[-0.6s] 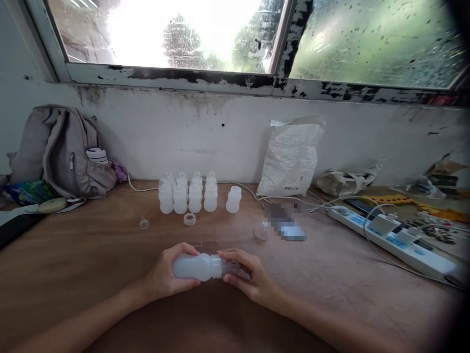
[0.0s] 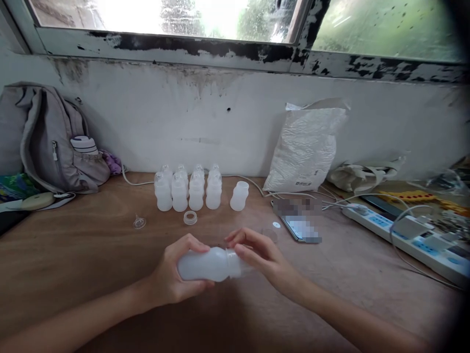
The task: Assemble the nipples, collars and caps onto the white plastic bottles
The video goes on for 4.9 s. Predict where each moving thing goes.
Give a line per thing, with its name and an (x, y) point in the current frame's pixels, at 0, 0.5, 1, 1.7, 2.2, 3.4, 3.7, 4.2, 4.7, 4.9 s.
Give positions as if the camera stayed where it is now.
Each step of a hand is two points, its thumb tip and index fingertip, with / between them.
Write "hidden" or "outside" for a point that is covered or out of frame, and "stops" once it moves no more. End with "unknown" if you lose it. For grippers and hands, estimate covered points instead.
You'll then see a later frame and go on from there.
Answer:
white plastic baby bottle: (206, 266) (204, 277) (211, 300) (206, 275) (206, 276) (204, 258) (246, 160) (230, 181) (226, 186) (226, 186)
clear plastic cap: (245, 263) (241, 272) (247, 286) (239, 273) (244, 274) (225, 229) (286, 134) (235, 163) (227, 169) (228, 169)
left hand: (208, 285)/(206, 255) (206, 289)/(209, 261) (212, 306)/(212, 279) (210, 287)/(207, 263) (208, 276)/(205, 260) (207, 271)/(208, 243) (198, 242)/(201, 219) (188, 232)/(192, 217) (186, 232)/(194, 217) (181, 222)/(187, 213)
right hand: (237, 249)/(235, 254) (236, 247)/(225, 259) (240, 259)/(228, 275) (233, 270)/(225, 251) (238, 290)/(230, 258) (222, 257)/(231, 219) (263, 156)/(294, 118) (230, 174)/(231, 159) (223, 179)/(225, 164) (224, 179)/(225, 165)

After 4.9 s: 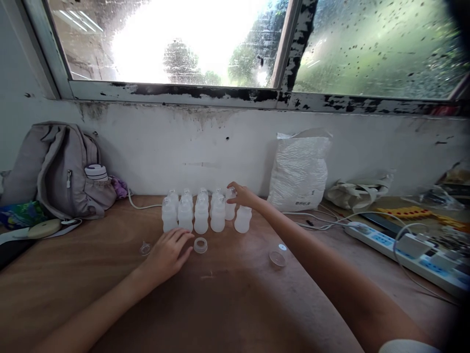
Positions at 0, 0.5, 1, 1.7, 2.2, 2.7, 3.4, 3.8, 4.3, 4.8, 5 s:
clear silicone nipple: (145, 248) (146, 247) (190, 262) (206, 280) (206, 276) (213, 253) stops
white screw collar ring: (201, 245) (201, 245) (205, 256) (207, 279) (208, 278) (216, 256) stops
left hand: (190, 247)/(196, 238) (147, 251)/(148, 242) (192, 256)/(190, 259) (204, 295)/(206, 250) (211, 296)/(212, 261) (216, 258)/(214, 255) (209, 262)/(211, 252) (212, 264)/(213, 255) stops
right hand: (228, 201)/(228, 188) (227, 205)/(221, 196) (208, 263)/(205, 258) (212, 295)/(203, 264) (210, 278)/(207, 274) (224, 248)/(220, 246) (219, 265)/(215, 251) (220, 265)/(217, 253) (222, 264)/(218, 253) (221, 264)/(218, 259) (221, 264)/(217, 258)

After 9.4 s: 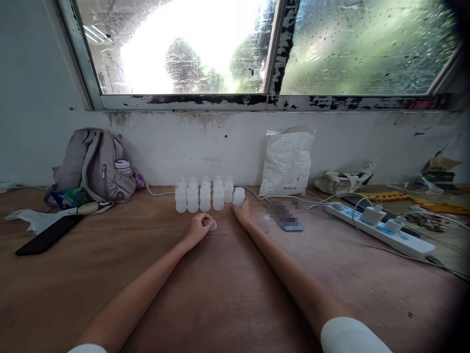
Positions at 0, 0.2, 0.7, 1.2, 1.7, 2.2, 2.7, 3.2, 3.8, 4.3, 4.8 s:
white plastic baby bottle: hidden (238, 199) (211, 224) (213, 226) (216, 226) (216, 224) (215, 227) (221, 231) (216, 236) (218, 234) (210, 225)
clear silicone nipple: (211, 224) (210, 223) (206, 205) (212, 209) (216, 212) (215, 213) (213, 213) (222, 210) (224, 210) (222, 209) (207, 204)
white screw collar ring: (212, 226) (212, 224) (207, 207) (212, 213) (216, 215) (215, 216) (213, 216) (221, 216) (222, 218) (220, 215) (207, 210)
left hand: (213, 222)/(212, 220) (212, 220)/(212, 219) (210, 205)/(212, 204) (217, 213)/(216, 208) (219, 219)/(220, 209) (219, 219)/(216, 210) (220, 221)/(218, 215) (229, 237)/(228, 230) (219, 243)/(224, 237) (220, 239)/(224, 234) (216, 226)/(216, 223)

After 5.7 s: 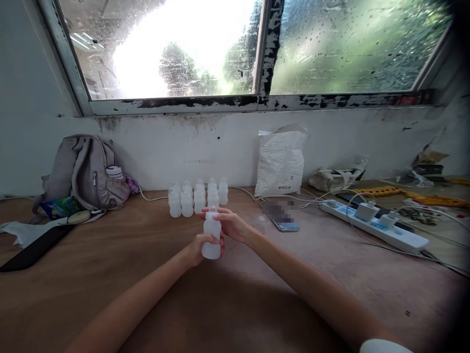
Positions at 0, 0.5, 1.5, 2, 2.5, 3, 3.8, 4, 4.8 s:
white plastic baby bottle: (211, 240) (215, 245) (214, 243) (211, 239) (211, 239) (215, 240) (224, 240) (222, 249) (232, 269)
clear silicone nipple: (213, 210) (219, 214) (218, 216) (210, 213) (215, 215) (220, 217) hidden hidden hidden
white screw collar ring: (212, 217) (218, 221) (216, 222) (210, 219) (213, 222) (218, 224) (231, 231) (236, 247) (248, 269)
clear plastic cap: (258, 227) (258, 227) (258, 227) (258, 226) (229, 198) (220, 216) (237, 226) (243, 247) (256, 270)
left hand: (218, 240)/(221, 236) (222, 246)/(226, 242) (223, 245)/(221, 236) (224, 239)/(219, 235) (223, 242)/(216, 237) (225, 248)/(220, 240) (226, 252)/(224, 237) (223, 244)/(219, 233) (230, 259)/(231, 264)
right hand: (211, 216)/(203, 211) (211, 224)/(205, 217) (206, 222)/(208, 220) (252, 230)/(246, 213) (231, 204)/(226, 189) (227, 223)/(217, 210) (240, 238)/(234, 226) (245, 253)/(242, 240) (247, 238)/(239, 254)

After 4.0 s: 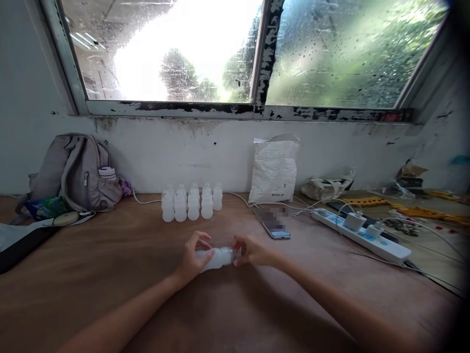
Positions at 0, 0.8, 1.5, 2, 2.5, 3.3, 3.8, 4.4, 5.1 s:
white plastic baby bottle: (212, 258) (221, 280) (228, 297) (221, 268) (208, 228) (219, 206) stops
white screw collar ring: (226, 256) (237, 281) (246, 294) (237, 269) (212, 214) (220, 195) stops
clear plastic cap: (234, 256) (245, 282) (254, 294) (247, 269) (214, 208) (220, 190) stops
left hand: (214, 253)/(211, 241) (220, 268)/(221, 273) (225, 300)/(228, 301) (212, 248)/(213, 252) (194, 235)/(190, 233) (201, 242)/(200, 239) (202, 241)/(203, 239) (200, 216)/(203, 217) (152, 208)/(147, 205)
right hand: (236, 262)/(234, 249) (238, 247)/(230, 263) (239, 258)/(231, 270) (246, 238)/(237, 242) (203, 229)/(208, 219) (217, 219)/(222, 209) (229, 212)/(228, 210) unknown

